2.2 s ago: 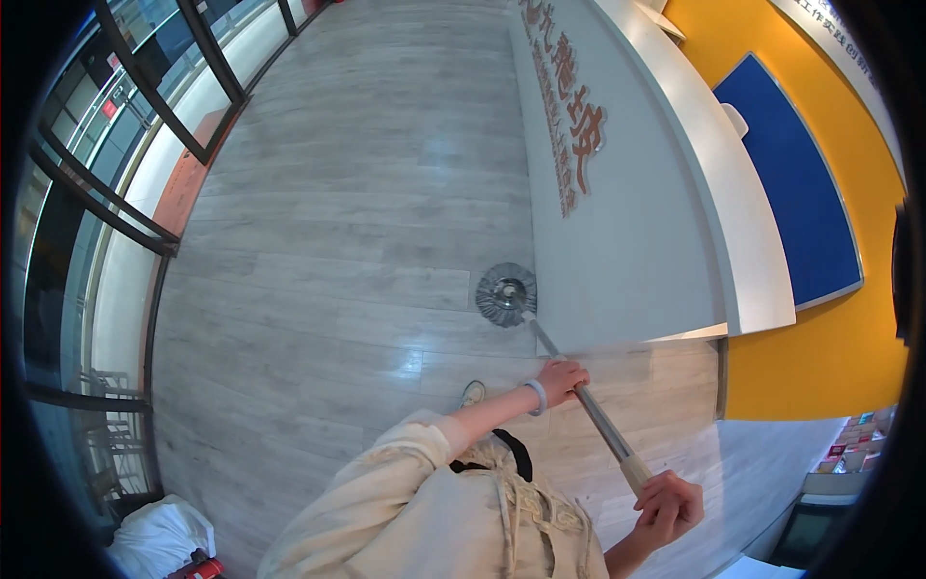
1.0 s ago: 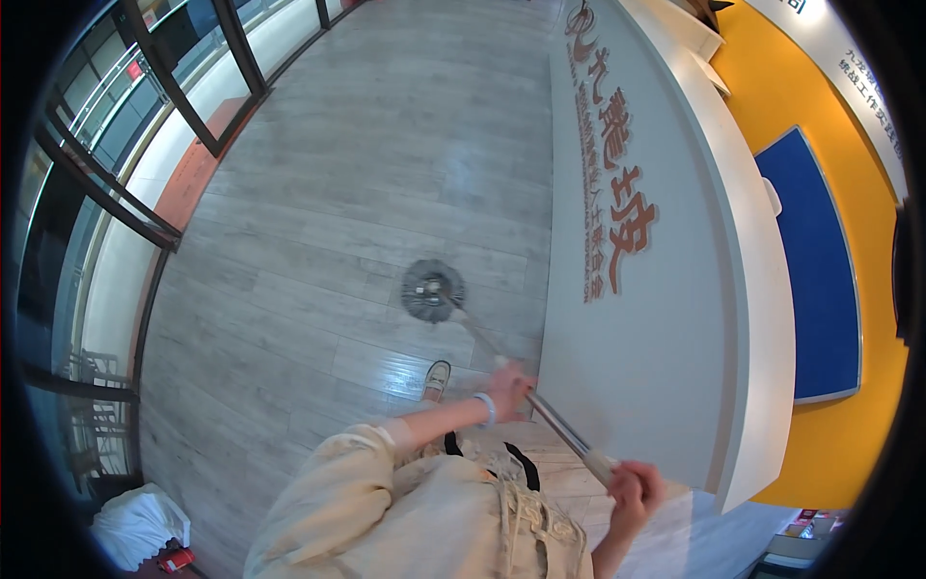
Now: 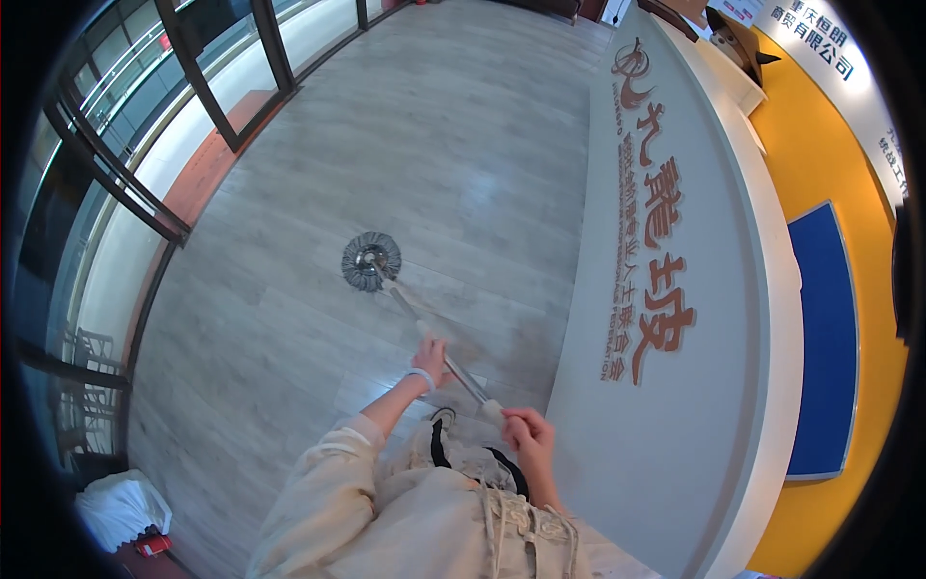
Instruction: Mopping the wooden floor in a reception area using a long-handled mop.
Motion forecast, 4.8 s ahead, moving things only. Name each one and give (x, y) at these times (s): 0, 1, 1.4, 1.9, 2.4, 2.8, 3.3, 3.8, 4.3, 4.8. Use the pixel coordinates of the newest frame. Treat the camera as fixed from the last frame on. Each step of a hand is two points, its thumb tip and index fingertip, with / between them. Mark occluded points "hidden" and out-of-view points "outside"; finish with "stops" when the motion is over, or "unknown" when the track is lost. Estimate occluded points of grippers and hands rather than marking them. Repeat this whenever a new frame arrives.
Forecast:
long-handled mop with round gray head: (425, 329) (590, 292) (512, 212) (595, 209) (604, 186) (502, 128) (579, 119) (603, 104) (539, 76) (590, 71)
left hand: (454, 378)/(450, 344) (598, 354)/(603, 342) (524, 275)/(528, 246) (597, 279)/(608, 249) (613, 246)/(617, 234) (516, 183)/(511, 162) (588, 174)/(595, 157) (621, 152)/(622, 143) (550, 120)/(540, 105) (600, 113)/(604, 103)
right hand: (519, 421)/(511, 416) (696, 375)/(691, 370) (608, 256)/(604, 254) (697, 248)/(692, 242) (707, 209)/(702, 204) (581, 144)/(577, 142) (651, 113)/(643, 114) (689, 94)/(680, 93) (600, 79)/(596, 80) (640, 55)/(634, 57)

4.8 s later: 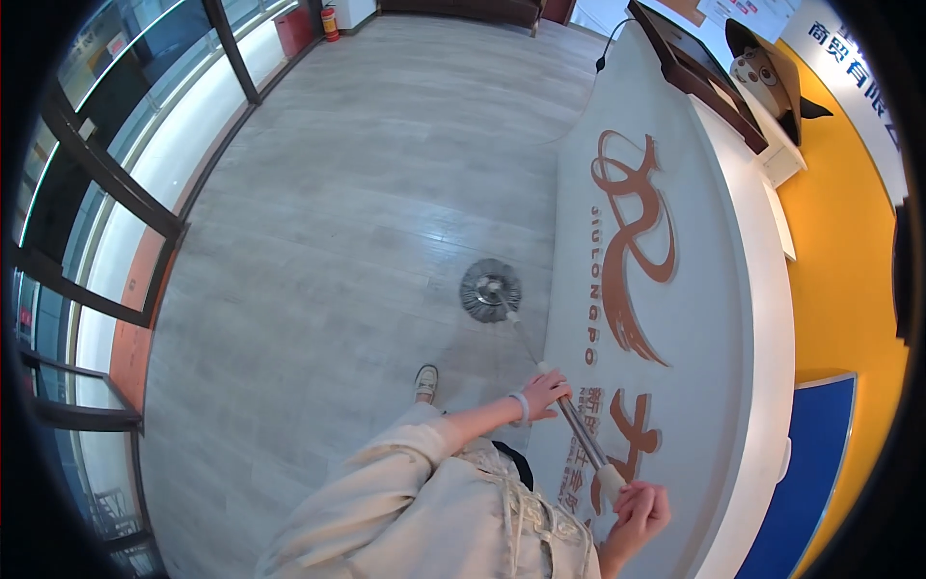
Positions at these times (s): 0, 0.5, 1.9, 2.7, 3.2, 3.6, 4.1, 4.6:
long-handled mop with round gray head: (543, 368) (512, 304) (546, 213) (550, 161) (583, 151) (524, 104) (494, 78) (551, 70)
left hand: (553, 416)/(567, 391) (533, 360)/(537, 346) (564, 277)/(566, 261) (564, 228)/(563, 199) (583, 209)/(590, 199) (541, 155)/(543, 143) (515, 127)/(512, 108) (567, 117)/(570, 111)
right hand: (646, 484)/(628, 488) (633, 404)/(613, 414) (665, 258)/(653, 267) (642, 186)/(637, 189) (643, 168)/(637, 172) (615, 99)/(607, 102) (571, 70)/(566, 72) (590, 49)/(583, 51)

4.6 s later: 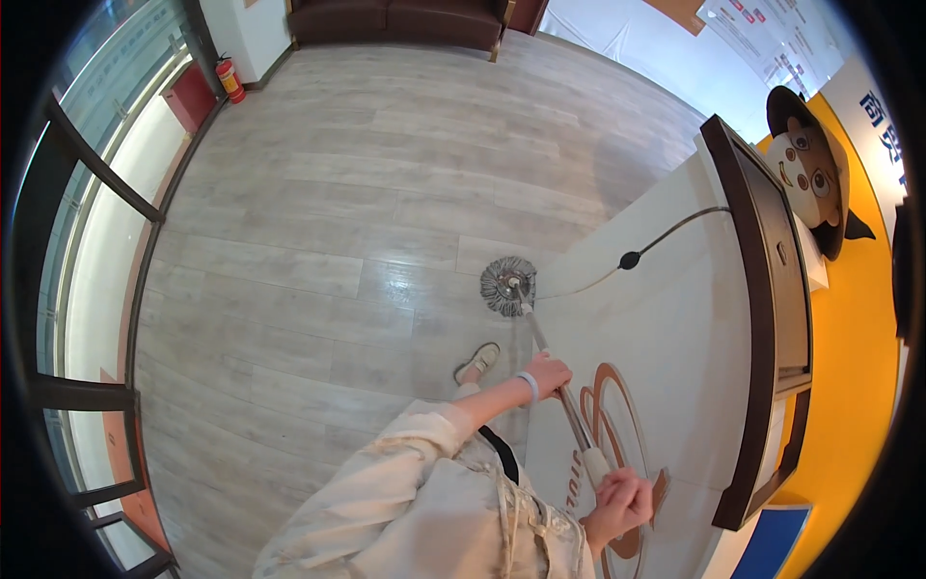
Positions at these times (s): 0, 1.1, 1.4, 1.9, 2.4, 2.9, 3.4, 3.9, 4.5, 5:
long-handled mop with round gray head: (543, 347) (551, 215) (577, 198) (485, 123) (468, 112) (548, 114) (521, 81) (534, 75) (594, 72) (518, 46)
left hand: (558, 395)/(564, 383) (554, 287)/(560, 254) (580, 263)/(584, 250) (508, 185)/(512, 169) (487, 173)/(493, 152) (552, 168)/(561, 161) (525, 130)/(525, 119) (541, 126)/(541, 110) (603, 115)/(605, 111) (525, 86)/(521, 78)
right hand: (630, 474)/(613, 492) (679, 271)/(668, 277) (647, 245)/(638, 244) (617, 125)/(606, 129) (581, 114)/(567, 121) (607, 117)/(594, 122) (609, 88)/(601, 90) (623, 82)/(619, 86) (662, 58)/(653, 60) (587, 47)/(580, 49)

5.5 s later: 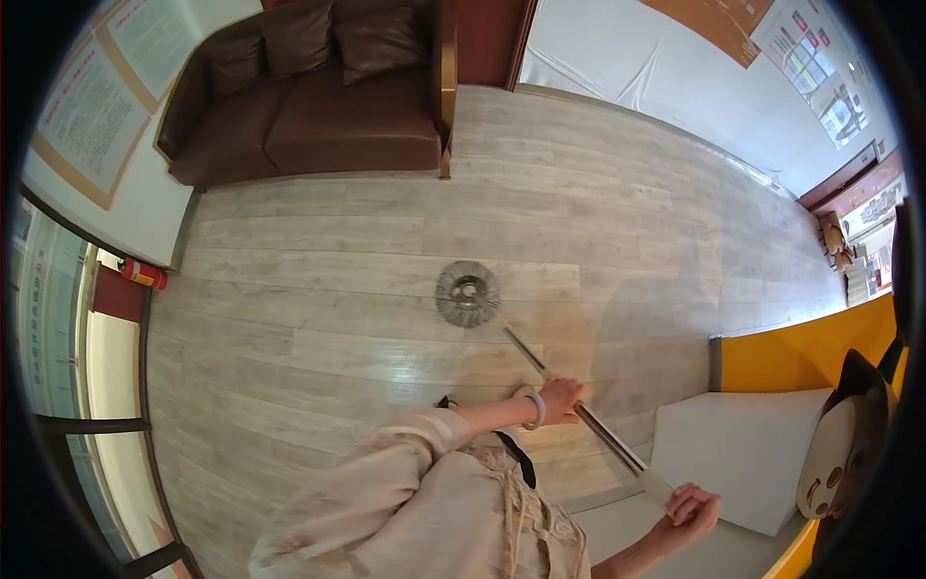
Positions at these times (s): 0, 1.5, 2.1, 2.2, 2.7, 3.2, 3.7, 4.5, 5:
long-handled mop with round gray head: (547, 375) (583, 220) (526, 102) (523, 96) (540, 91) (541, 53) (590, 67) (578, 55) (663, 66)
left hand: (575, 415)/(582, 386) (578, 267)/(585, 256) (551, 145)/(546, 139) (551, 146)/(548, 135) (575, 139)/(565, 122) (573, 113)/(559, 93) (606, 103)/(596, 82) (574, 93)/(566, 78) (645, 91)/(648, 87)
right hand: (718, 497)/(692, 501) (680, 276)/(675, 268) (572, 143)/(568, 138) (567, 136)/(563, 132) (599, 118)/(597, 116) (578, 86)/(577, 83) (658, 73)/(657, 70) (636, 60)/(633, 55) (700, 61)/(700, 59)

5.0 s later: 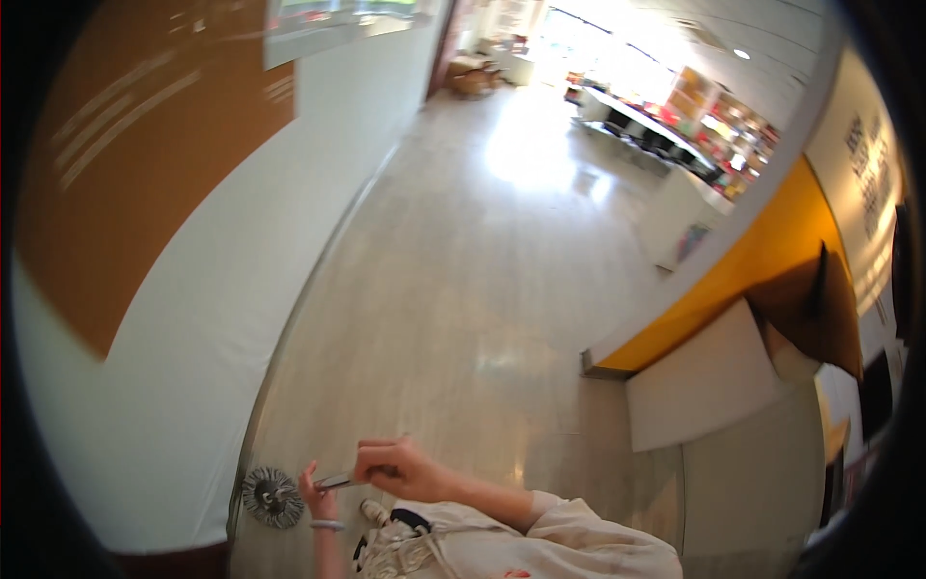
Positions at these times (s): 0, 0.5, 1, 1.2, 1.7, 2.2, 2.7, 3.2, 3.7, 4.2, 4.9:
long-handled mop with round gray head: (314, 488) (333, 438) (323, 479) (331, 436) (318, 456) outside outside outside outside outside outside
left hand: (327, 482)/(315, 466) (331, 449)/(319, 448) (351, 486)/(324, 482) (374, 415)/(350, 416) (349, 422)/(334, 417) (367, 538)/(357, 546) (348, 546)/(343, 554) (269, 535)/(264, 544) (342, 555)/(355, 575) (337, 578)/outside (506, 553)/(518, 555)
right hand: (375, 478)/(369, 479) (385, 374)/(376, 368) (371, 402)/(367, 413) (414, 295)/(414, 310) (349, 279)/(345, 291) (266, 481)/(278, 488) (200, 521)/(213, 521) (109, 484)/(119, 490) (270, 561)/(279, 563) outside outside

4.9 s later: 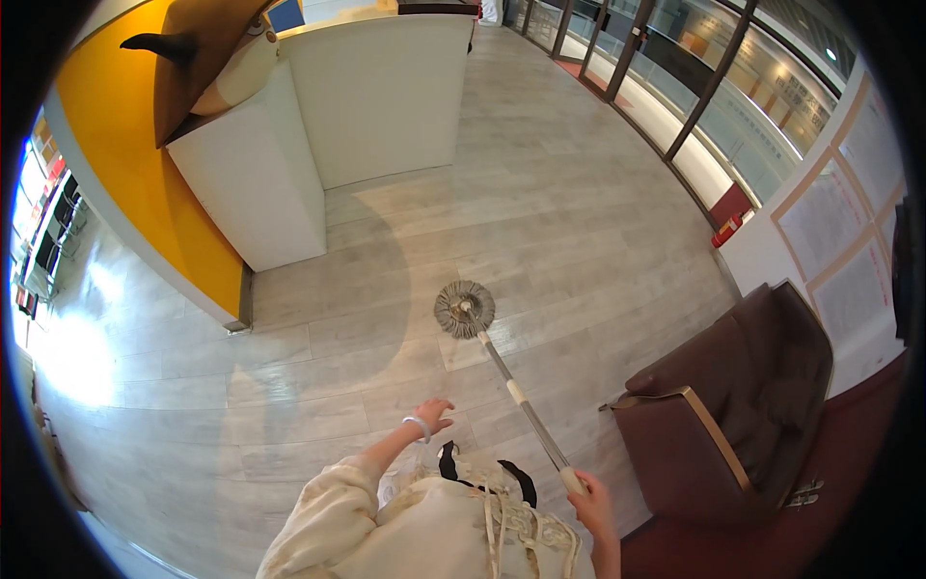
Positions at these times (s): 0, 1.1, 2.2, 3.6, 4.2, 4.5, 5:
long-handled mop with round gray head: (515, 391) (481, 180) (472, 177) (476, 127) (443, 146) (512, 129) (486, 153)
left hand: (456, 423)/(457, 408) (416, 363)/(409, 356) (484, 223)/(488, 218) (505, 164)/(505, 153) (478, 186)/(473, 168) (542, 175)/(547, 158) (509, 190)/(508, 176)
right hand: (570, 497)/(577, 476) (500, 219)/(501, 217) (503, 206)/(509, 199) (546, 96)/(546, 96) (549, 104)/(538, 108) (604, 80)/(594, 86) (585, 104)/(580, 108)

